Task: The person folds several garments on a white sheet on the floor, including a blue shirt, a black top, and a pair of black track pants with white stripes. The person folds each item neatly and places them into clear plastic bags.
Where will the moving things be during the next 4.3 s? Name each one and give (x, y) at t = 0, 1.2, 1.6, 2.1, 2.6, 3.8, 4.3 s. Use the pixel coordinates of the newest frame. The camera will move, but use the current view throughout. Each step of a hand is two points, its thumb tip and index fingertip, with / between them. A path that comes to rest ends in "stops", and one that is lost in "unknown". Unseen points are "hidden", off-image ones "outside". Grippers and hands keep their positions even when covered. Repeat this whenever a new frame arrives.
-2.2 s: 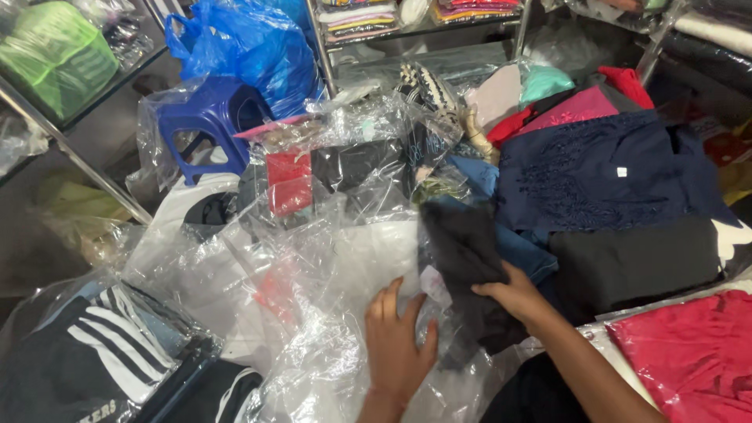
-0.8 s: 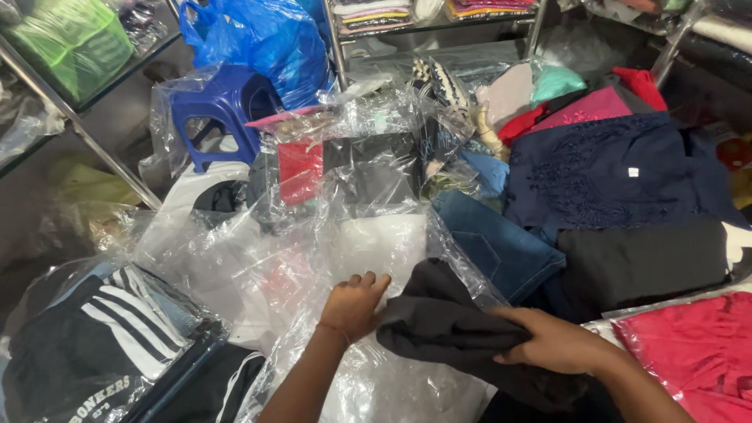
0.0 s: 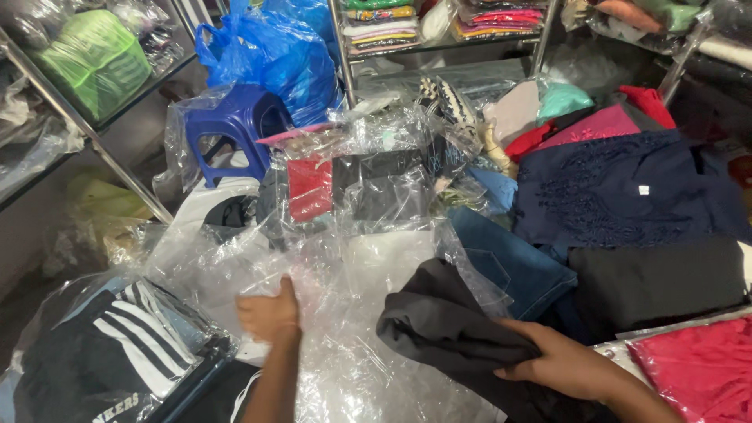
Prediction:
dark grey folded garment: (461, 335) (445, 307) (446, 295) (414, 335) (444, 329) (460, 268) (435, 309)
clear plastic bag: (364, 305) (369, 233) (362, 277) (410, 260) (416, 276) (385, 316) (390, 295)
left hand: (277, 279)/(246, 285) (348, 216)/(409, 238) (265, 307)/(352, 271) (369, 259)/(388, 279) (385, 357)/(357, 300) (368, 314)/(378, 315) (390, 365)/(373, 334)
right hand: (493, 373)/(484, 326) (521, 368)/(516, 291) (451, 310)/(451, 282) (472, 384)/(451, 330) (451, 344)/(453, 315) (480, 312)/(476, 268) (465, 346)/(460, 294)

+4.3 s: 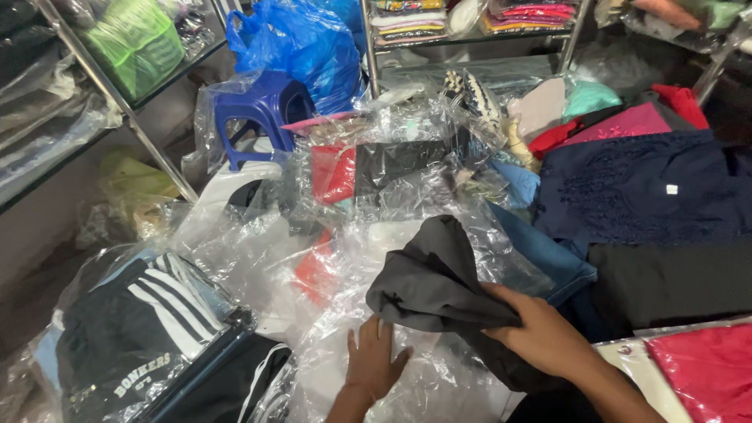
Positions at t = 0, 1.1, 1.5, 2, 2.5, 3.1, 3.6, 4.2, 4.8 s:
dark grey folded garment: (452, 294) (429, 284) (474, 293) outside outside outside outside (608, 422) (618, 412)
clear plastic bag: (405, 282) (407, 230) (442, 242) (543, 371) outside outside outside outside outside
left hand: (404, 348)/(387, 318) (463, 325)/(479, 291) (371, 268)/(404, 263) (433, 349)/(495, 343) (492, 383)/(535, 388) (485, 413)/(537, 415) outside outside/(484, 416) outside
right hand: (481, 330)/(478, 282) (452, 318)/(457, 281) (481, 322)/(504, 286) outside/(564, 410) outside/(565, 400) (586, 389)/(607, 349) outside/(556, 390) outside outside

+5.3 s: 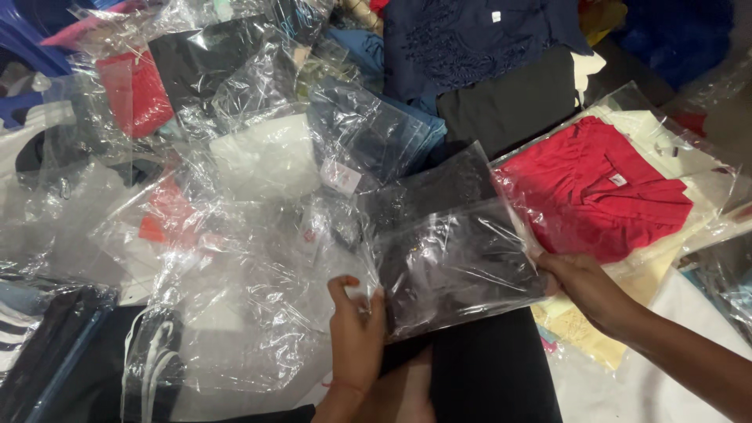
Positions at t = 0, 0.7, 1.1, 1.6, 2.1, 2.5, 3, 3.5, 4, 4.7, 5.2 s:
dark grey folded garment: (447, 247) (178, 238) outside outside outside stops
clear plastic bag: (447, 247) (178, 238) outside outside outside stops
navy embroidered top: (479, 41) (479, 41) (479, 41) (479, 41) (479, 41) (469, 28) outside outside (183, 219) (333, 210) (310, 222)
magenta folded garment: outside outside outside outside outside outside (408, 11) (300, 167) (310, 236) (309, 288) (309, 288)
left hand: (378, 296)/(362, 290) (16, 269)/(41, 263) outside (12, 363)/outside (378, 104)/(374, 92) (491, 100)/(470, 71) (465, 38)/outside outside (159, 261)/(227, 227) (137, 279)/(193, 246) (166, 258)/(178, 253)
right hand: (543, 255)/(547, 289) (293, 236)/(276, 161) outside outside/(19, 260) (427, 67)/(438, 48) (510, 50)/(548, 30) outside outside (147, 179)/(120, 207) (443, 135)/(442, 139) (403, 146)/(402, 142)

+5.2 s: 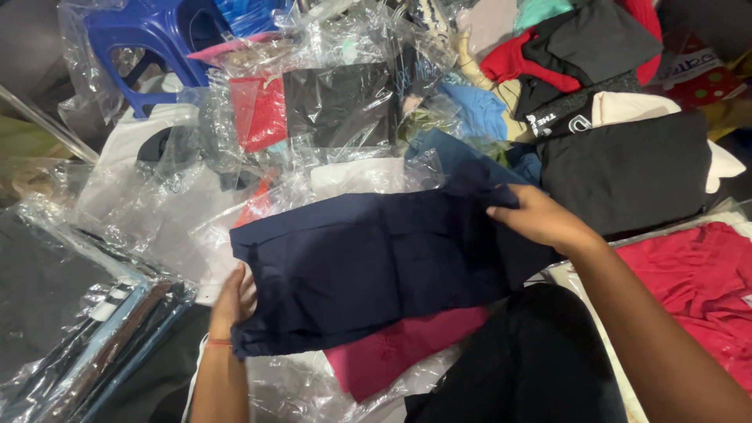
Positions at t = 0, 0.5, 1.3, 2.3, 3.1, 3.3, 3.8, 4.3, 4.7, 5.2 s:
navy embroidered top: (382, 264) (393, 269) (392, 257) (371, 262) (455, 245) (405, 264) (387, 285) (379, 293) (377, 294) (328, 238)
left hand: (240, 268)/(249, 263) (512, 210)/(475, 208) (523, 178)/(510, 199) (482, 218)/(460, 208) (519, 165)/(524, 158) (380, 217)/(373, 211) (339, 291)/(292, 268) (302, 329)/(300, 347) (387, 375)/(348, 305) (337, 322)/(333, 298)
right hand: (494, 211)/(491, 206) (554, 206)/(550, 207) (549, 241)/(576, 209) (520, 234)/(527, 231) (547, 185)/(517, 189) (473, 212)/(459, 224) (443, 269)/(467, 256) (445, 258)/(451, 264) (420, 265)/(415, 262) (406, 200)/(411, 190)

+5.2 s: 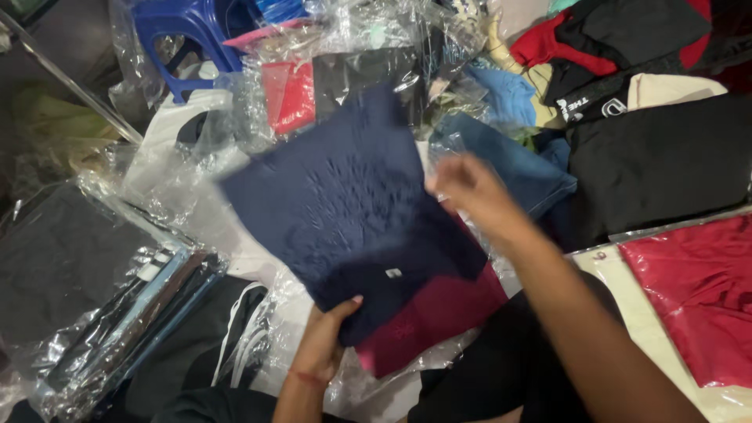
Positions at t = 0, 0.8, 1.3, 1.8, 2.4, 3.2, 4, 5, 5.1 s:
navy embroidered top: (353, 217) (392, 269) (428, 242) (499, 222) (543, 214) (414, 223) (351, 255) stops
clear plastic bag: hidden (331, 317) (213, 263) (199, 137) (346, 196) (392, 204) (361, 160) stops
folded blue jeans: (511, 167) (511, 167) (511, 167) (511, 167) (511, 167) (511, 167) (495, 166) (522, 204) (537, 220)
left hand: (359, 298)/(356, 276) (404, 324)/(408, 304) (191, 226)/(195, 227) (215, 181)/(214, 188) (310, 228)/(258, 214) (276, 250)/(261, 248) (416, 232)/(388, 206) (450, 184)/(425, 195) (471, 201)/(447, 198)
right hand: (431, 181)/(436, 172) (394, 282)/(389, 259) (436, 258)/(428, 224) (494, 227)/(512, 191) (546, 233)/(553, 194) (450, 264)/(433, 208) (486, 169)/(482, 168) (538, 210)/(538, 197) (536, 210)/(543, 195)

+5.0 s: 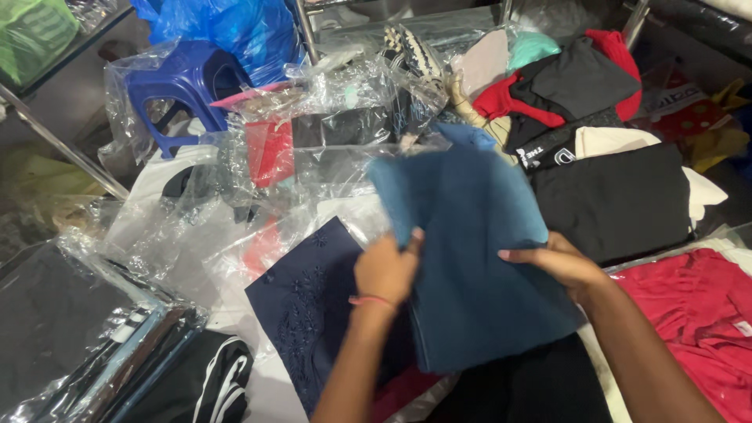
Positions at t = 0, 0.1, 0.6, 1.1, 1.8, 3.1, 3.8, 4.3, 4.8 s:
clear plastic bag: (329, 217) (329, 217) (354, 217) (326, 206) (428, 207) (461, 116) (495, 162) (501, 177) (485, 210)
folded blue jeans: (476, 258) (489, 274) (555, 238) (581, 214) (613, 193) (510, 230) (503, 268) (515, 273) (523, 255)
left hand: (420, 234)/(398, 244) (440, 250)/(419, 246) (474, 253)/(455, 241) (399, 229)/(387, 211) (455, 242)/(477, 244) (537, 280)/(559, 242) (433, 229)/(396, 180) (381, 251)/(367, 219) (474, 284)/(490, 242)
right hand: (505, 255)/(507, 241) (502, 256)/(510, 239) (543, 266)/(572, 221) (584, 274)/(615, 220) (610, 254)/(632, 212) (512, 299)/(527, 249) (490, 291)/(498, 245) (530, 269)/(530, 264) (515, 258)/(507, 260)

